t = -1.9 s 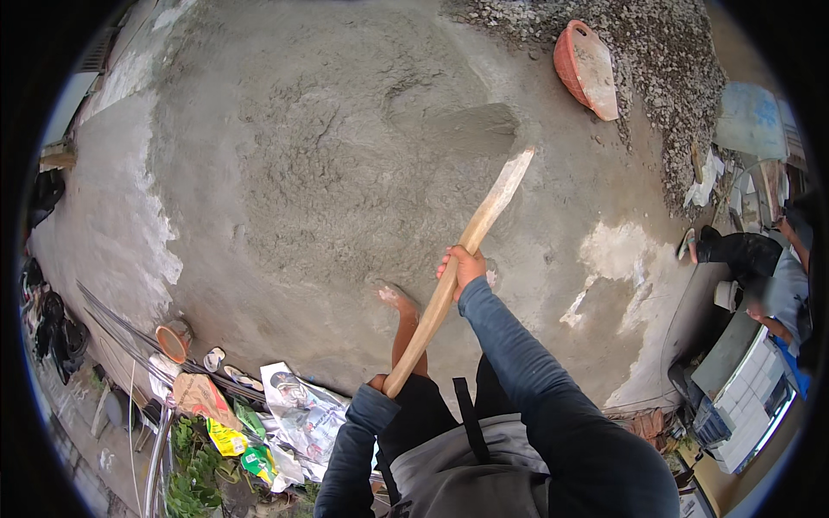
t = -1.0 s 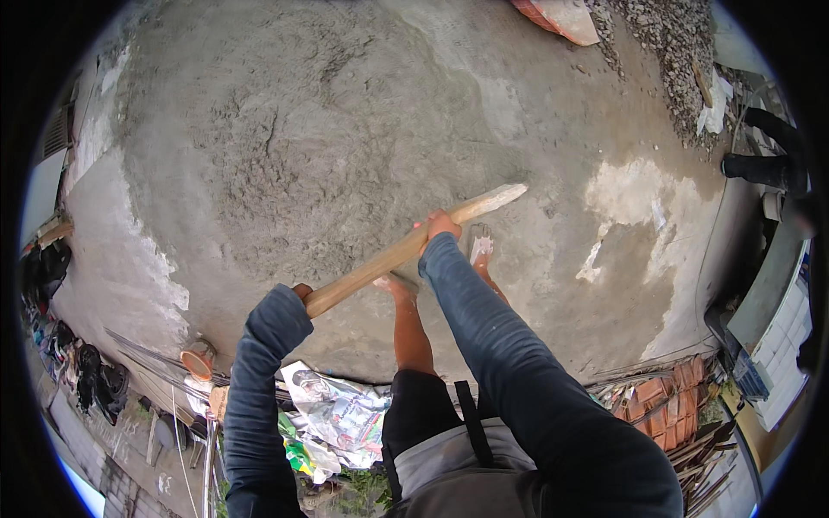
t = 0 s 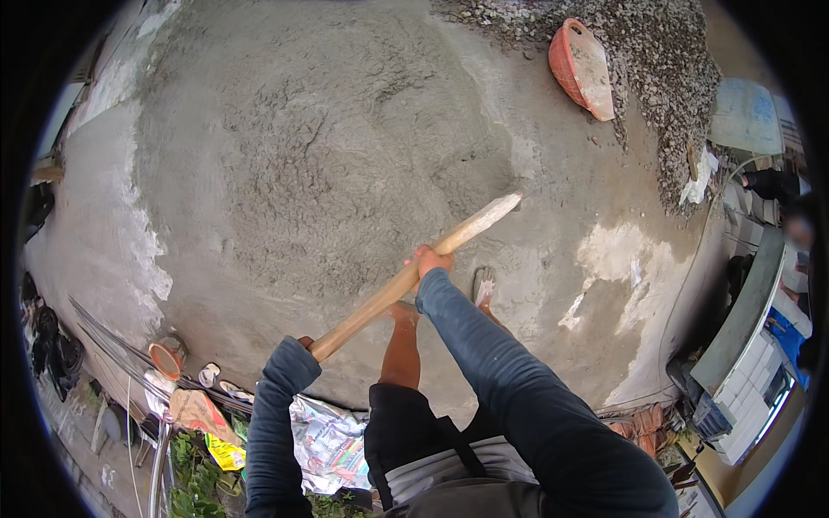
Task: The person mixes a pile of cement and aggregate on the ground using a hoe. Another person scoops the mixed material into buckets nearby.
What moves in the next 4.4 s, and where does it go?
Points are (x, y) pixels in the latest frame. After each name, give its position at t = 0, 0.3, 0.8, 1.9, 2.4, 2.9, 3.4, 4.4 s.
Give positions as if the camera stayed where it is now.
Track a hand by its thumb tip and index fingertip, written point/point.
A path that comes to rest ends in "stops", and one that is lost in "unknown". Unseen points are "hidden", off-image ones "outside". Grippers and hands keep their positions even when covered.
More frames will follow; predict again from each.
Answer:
wooden-handled hoe: (440, 249) (488, 221) (495, 192) (418, 189) (456, 193) (447, 192) (466, 68) (482, 89)
left hand: (314, 357)/(312, 351) (369, 376)/(367, 361) (390, 308)/(387, 302) (375, 388)/(368, 383) (389, 308)/(386, 305) (402, 391)/(393, 371) (456, 172)/(452, 171) (467, 230)/(462, 224)
right hand: (422, 248)/(440, 248) (457, 236)/(474, 232) (480, 194)/(493, 197) (398, 220)/(419, 206) (461, 178)/(468, 177) (428, 220)/(443, 208) (462, 59)/(467, 60) (472, 90)/(482, 91)

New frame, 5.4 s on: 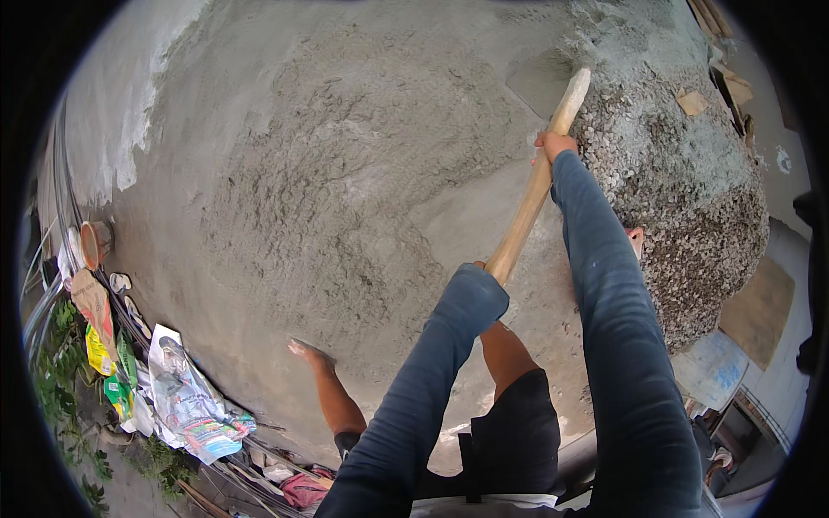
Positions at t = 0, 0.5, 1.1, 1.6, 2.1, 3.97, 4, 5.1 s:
wooden-handled hoe: (545, 166) (409, 280) (522, 223) (381, 337) (523, 276) (349, 287) (351, 294) (416, 267)
left hand: (485, 300)/(476, 286) (318, 442)/(312, 430) (451, 365)/(445, 351) (282, 468)/(279, 455) (442, 386)/(443, 374) (278, 467)/(272, 451) (280, 470)/(274, 454) (322, 455)/(315, 436)
right hand: (535, 143)/(541, 144) (376, 303)/(399, 294) (514, 203)/(530, 201) (346, 357)/(370, 347) (520, 252)/(531, 249) (328, 304)/(353, 291) (329, 312)/(354, 297) (372, 300)/(396, 287)

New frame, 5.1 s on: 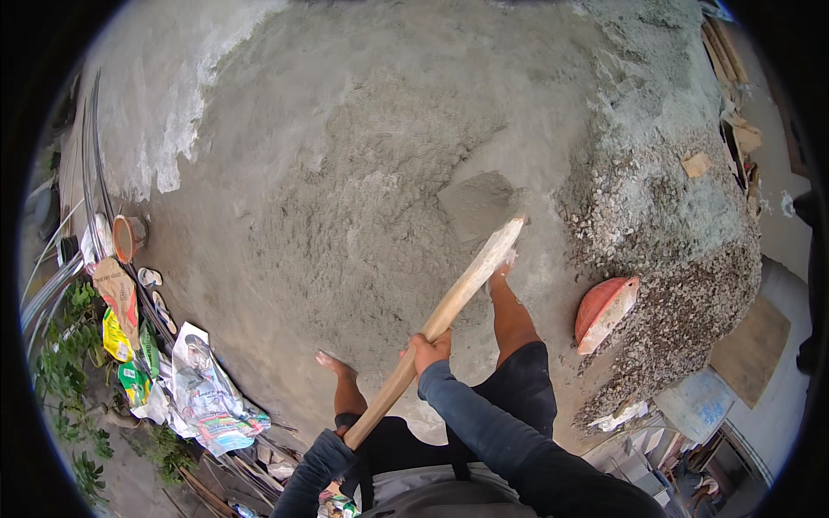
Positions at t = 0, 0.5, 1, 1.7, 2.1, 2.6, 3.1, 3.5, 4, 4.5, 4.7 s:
wooden-handled hoe: (447, 311) (514, 159) (396, 300) (475, 256) (413, 348) (486, 136) (387, 275) (406, 297) (404, 168) (381, 333) (387, 309)
left hand: (358, 450)/(353, 434) (483, 259)/(464, 261) (336, 442)/(329, 434) (416, 366)/(412, 358) (333, 483)/(328, 470) (450, 267)/(444, 253) (355, 418)/(350, 403) (365, 453)/(359, 438) (400, 310)/(395, 297) (360, 471)/(353, 460) (360, 451)/(353, 441)
right hand: (413, 334)/(431, 325) (507, 141)/(518, 144) (376, 316)/(392, 308) (473, 239)/(478, 242) (369, 390)/(390, 373) (474, 138)/(491, 131) (372, 298)/(392, 288) (371, 350)/(387, 334) (399, 190)/(421, 175) (362, 363)/(370, 356) (360, 355)/(368, 345)

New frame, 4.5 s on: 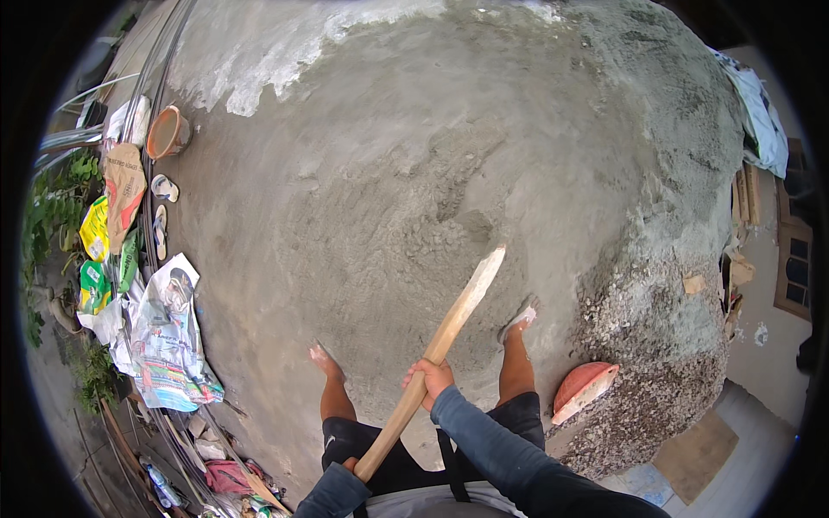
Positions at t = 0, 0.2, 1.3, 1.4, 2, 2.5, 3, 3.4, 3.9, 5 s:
wooden-handled hoe: (443, 339) (455, 319) (430, 288) (426, 324) (527, 165) (477, 298) (459, 230) (428, 181) (415, 313) (488, 387)
left hand: (367, 475)/(361, 462) (374, 453)/(367, 441) (400, 454)/(392, 432) (386, 487)/(380, 464) (502, 291)/(500, 276) (427, 445)/(422, 432) (407, 384)/(402, 367) (420, 315)/(419, 303) (414, 474)/(407, 459) (234, 433)/(234, 430)
right hand: (415, 362)/(421, 358) (419, 354)/(426, 347) (412, 304)/(423, 296) (404, 345)/(414, 334) (514, 173)/(526, 164) (458, 322)/(479, 302) (439, 258)/(461, 235) (422, 191)/(437, 178) (405, 331)/(421, 310) (474, 383)/(479, 379)

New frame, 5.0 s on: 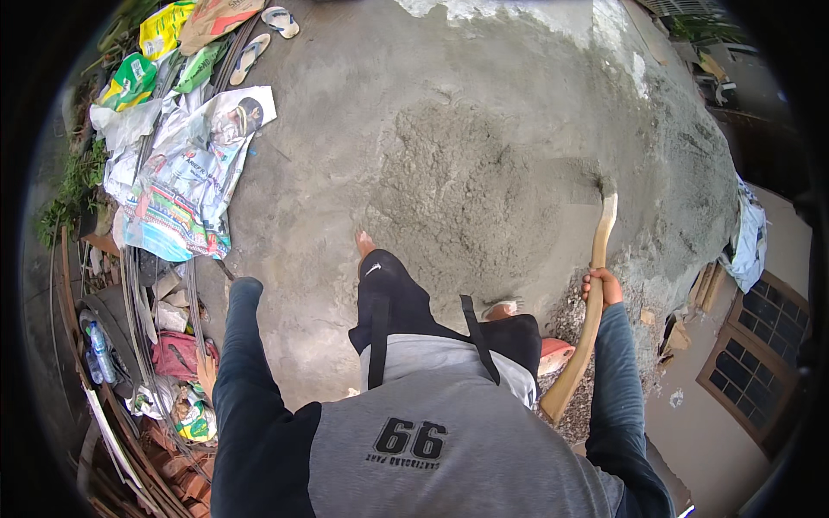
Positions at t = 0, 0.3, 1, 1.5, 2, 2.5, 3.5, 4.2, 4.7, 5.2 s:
wooden-handled hoe: (597, 275) (538, 350) (303, 448) (238, 447) (232, 404) (287, 420) (436, 357) (300, 409) (393, 353) (361, 381)
left hand: (252, 291)/(251, 289) (264, 341)/(261, 344) (278, 210)/(267, 208) (308, 127)/(307, 128) (334, 315)/(355, 318) (290, 448)/(309, 448) (454, 402)/(486, 389) (312, 421)/(328, 423) (419, 374)/(444, 371) (362, 387)/(382, 386)
right hand: (592, 270)/(590, 270) (538, 334)/(534, 337) (313, 442)/(308, 439) (240, 430)/(240, 427) (246, 408)/(242, 406) (287, 404)/(285, 400) (439, 327)/(425, 316) (295, 399)/(291, 395) (389, 332)/(382, 319) (360, 366)/(356, 359)

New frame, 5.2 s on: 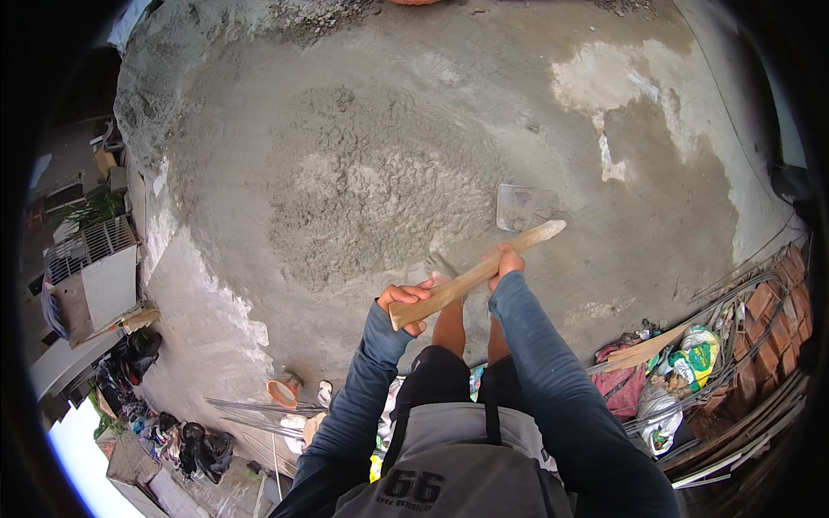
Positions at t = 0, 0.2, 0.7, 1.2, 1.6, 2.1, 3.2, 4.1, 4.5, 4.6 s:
wooden-handled hoe: (487, 268) (588, 289) (552, 275) (328, 268) (561, 279) (519, 265) (585, 272) (526, 260) (656, 329) (664, 340)
left hand: (426, 324)/(412, 303) (554, 320)/(551, 300) (516, 292)/(515, 270) (246, 372)/(223, 351) (517, 313)/(509, 290) (466, 279)/(464, 255) (554, 285)/(551, 265) (442, 408)/(423, 358) (383, 423)/(382, 417) (379, 424)/(376, 417)
right hand: (500, 244)/(500, 248) (600, 270)/(599, 272) (567, 261)/(565, 264) (328, 248)/(340, 252) (575, 261)/(575, 263) (534, 251)/(533, 255) (597, 261)/(598, 263) (523, 235)/(522, 238) (656, 318)/(653, 319) (668, 331)/(663, 333)

